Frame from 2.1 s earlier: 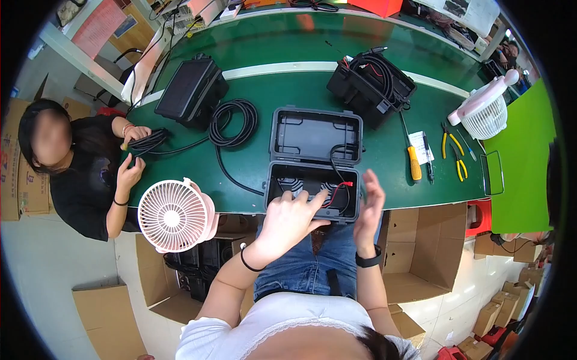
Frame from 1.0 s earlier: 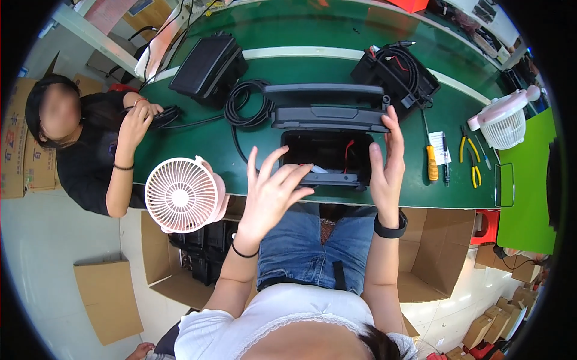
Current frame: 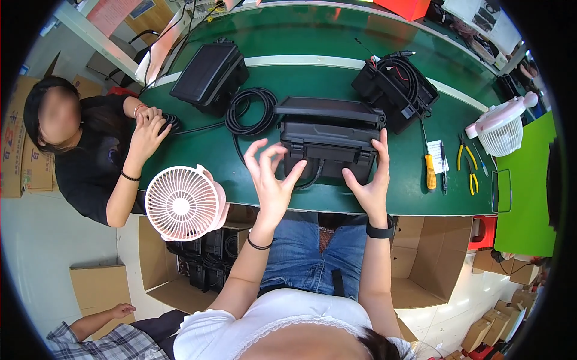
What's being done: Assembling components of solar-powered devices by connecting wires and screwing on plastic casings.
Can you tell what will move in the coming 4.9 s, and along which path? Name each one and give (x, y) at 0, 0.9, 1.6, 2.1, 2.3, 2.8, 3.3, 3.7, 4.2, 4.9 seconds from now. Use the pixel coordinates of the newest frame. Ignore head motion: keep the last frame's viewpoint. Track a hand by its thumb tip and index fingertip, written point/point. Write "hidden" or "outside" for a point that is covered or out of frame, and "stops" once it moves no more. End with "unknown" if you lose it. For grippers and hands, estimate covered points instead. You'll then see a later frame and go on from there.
black plastic case with solar panel lid: (329, 141) (328, 138) (323, 144) (322, 144) (324, 143) (323, 142) (324, 144) (324, 150) (323, 144) (316, 136)
left hand: (304, 163)/(283, 147) (297, 149)/(276, 110) (292, 152)/(273, 116) (289, 154)/(272, 119) (289, 151)/(272, 119) (288, 144)/(273, 117) (285, 146)/(274, 120) (291, 159)/(271, 120) (290, 154)/(269, 125) (330, 135)/(337, 107)
right hand: (346, 170)/(373, 138) (348, 165)/(374, 154) (347, 164)/(364, 135) (354, 153)/(362, 137) (365, 143)/(362, 136) (362, 147)/(359, 133) (360, 144)/(358, 135) (362, 157)/(380, 129) (369, 155)/(380, 134) (427, 172)/(436, 161)

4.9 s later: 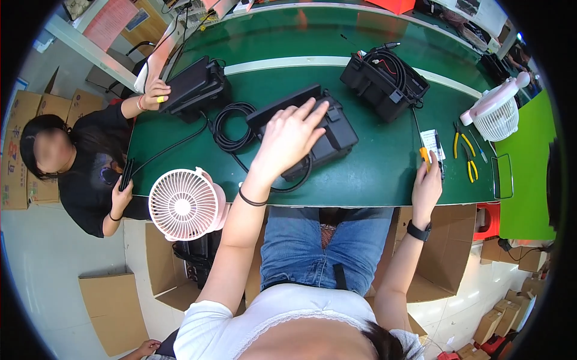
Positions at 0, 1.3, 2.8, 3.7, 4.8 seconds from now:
yellow-handled screwdriver: (424, 151) (353, 197) (338, 208) (338, 207) (435, 189)
left hand: (320, 131)/(325, 103) (296, 112)/(301, 105) (286, 111)/(289, 106) (287, 113)/(289, 107) (313, 132)/(295, 110)
right hand: (423, 162)/(430, 150) (360, 213)/(361, 203) (340, 225)/(347, 212) (343, 230)/(336, 219) (418, 207)/(428, 192)

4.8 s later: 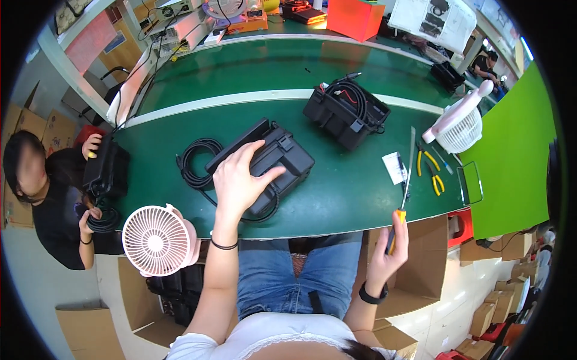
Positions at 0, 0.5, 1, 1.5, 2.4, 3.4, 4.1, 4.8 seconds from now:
black plastic case with solar panel lid: (266, 165) (258, 189) (281, 209) (321, 187) (323, 184) (272, 183) (264, 186) (264, 186)
coiled black corrugated cable: (202, 163) (202, 163) (202, 163) (202, 163) (216, 161) (264, 167) (272, 169) (275, 170)
yellow-handled screwdriver: (401, 210) (382, 178) (379, 183) stops
left hand: (279, 166)/(261, 146) (263, 212)/(245, 195) (298, 238)/(302, 235) (269, 259)/(273, 244) (214, 178)/(187, 157) (289, 212)/(282, 193) (295, 211)/(299, 194) (296, 217)/(298, 198)
right hand: (386, 229)/(395, 213) (369, 194)/(377, 179) (346, 199)/(344, 183) (361, 198)/(367, 184) (361, 195)/(367, 184) (331, 206)/(335, 181) (300, 210)/(313, 194) (302, 213)/(310, 198)

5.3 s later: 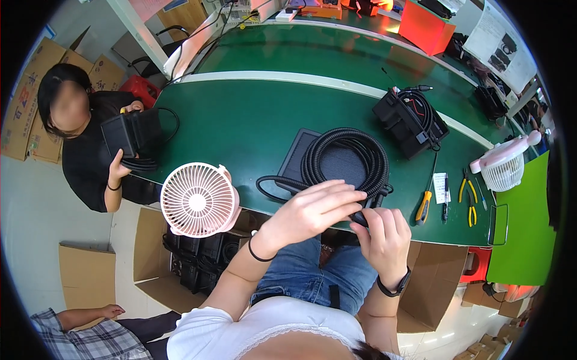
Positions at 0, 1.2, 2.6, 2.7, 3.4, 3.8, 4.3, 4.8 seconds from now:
black plastic case with solar panel lid: (332, 173) (332, 173) (333, 172) (334, 172) (341, 159) (333, 133) (317, 135) (322, 136)
coiled black corrugated cable: (345, 166) (345, 162) (350, 149) (351, 149) (351, 115) (318, 98) (301, 101) (301, 101)
yellow-handled screwdriver: (426, 198) (426, 198) (426, 198) (426, 198) (426, 198) (428, 194) (384, 215) (355, 207)
left hand: (345, 217)/(355, 200) (360, 218)/(362, 198) (340, 208)/(359, 179) (341, 207)/(361, 174) (364, 145)/(368, 115) (345, 108)/(330, 87) (328, 105)/(314, 88) (328, 105)/(314, 87)
right hand: (352, 221)/(366, 211) (367, 218)/(379, 206) (379, 194)/(385, 181) (381, 190)/(385, 178) (387, 147)/(383, 151) (419, 198)/(427, 192) (384, 228)/(394, 218) (357, 221)/(359, 212)

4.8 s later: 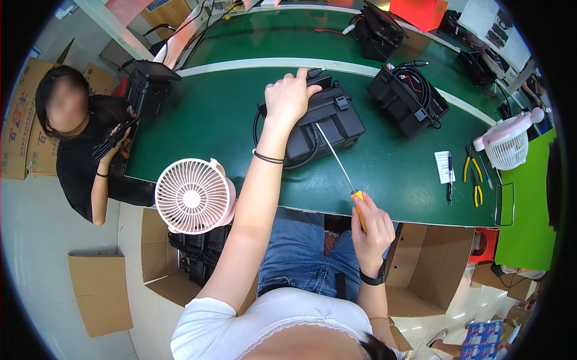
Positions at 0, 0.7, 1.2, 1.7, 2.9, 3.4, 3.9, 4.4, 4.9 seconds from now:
black plastic case with solar panel lid: (316, 120) (315, 119) (313, 120) (313, 120) (259, 87) (254, 92) (212, 101) stops
coiled black corrugated cable: (290, 85) (293, 82) (291, 82) (291, 83) (242, 66) (249, 64) (199, 79) stops
yellow-handled screwdriver: (354, 192) (352, 192) (350, 198) (341, 197) (430, 173) (432, 173) (433, 180) stops
left hand: (319, 87)/(303, 70) (318, 87)/(302, 72) (317, 87)/(302, 71) (317, 87)/(302, 71) (271, 88)/(269, 74) (301, 97)/(302, 71) (237, 94)/(237, 71) (344, 89)/(343, 69) (346, 109)/(349, 99)
right hand: (358, 206)/(359, 197) (353, 208)/(356, 195) (351, 215)/(356, 200) (341, 216)/(343, 198) (425, 185)/(435, 169) (426, 187)/(434, 173) (429, 192)/(428, 181) (424, 193)/(422, 180) (419, 193)/(416, 183)

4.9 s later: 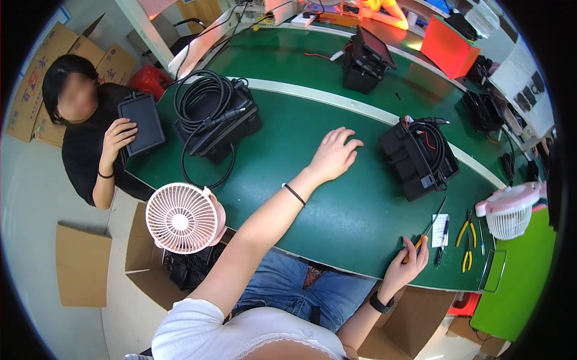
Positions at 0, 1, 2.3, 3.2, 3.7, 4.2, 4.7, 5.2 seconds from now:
black plastic case with solar panel lid and loose red wire: (367, 60) (367, 56) (344, 225) (338, 250) (330, 276) (336, 243) (331, 239) (328, 235)
coiled black corrugated cable: hidden hidden hidden hidden hidden (324, 239) (324, 239) (277, 176)
left hand: (354, 153)/(360, 143) (344, 85)/(340, 70) (314, 278)/(315, 274) (295, 250)/(284, 249) (291, 246)/(285, 217) (307, 181)/(295, 142) (303, 226)/(313, 211) (262, 225)/(272, 212)
right hand: (408, 251)/(407, 240) (405, 256)/(404, 248) (382, 268)/(392, 243) (378, 258)/(393, 236) (369, 254)/(387, 238) (350, 279)/(376, 265) (344, 291)/(360, 269) (346, 291)/(364, 268)

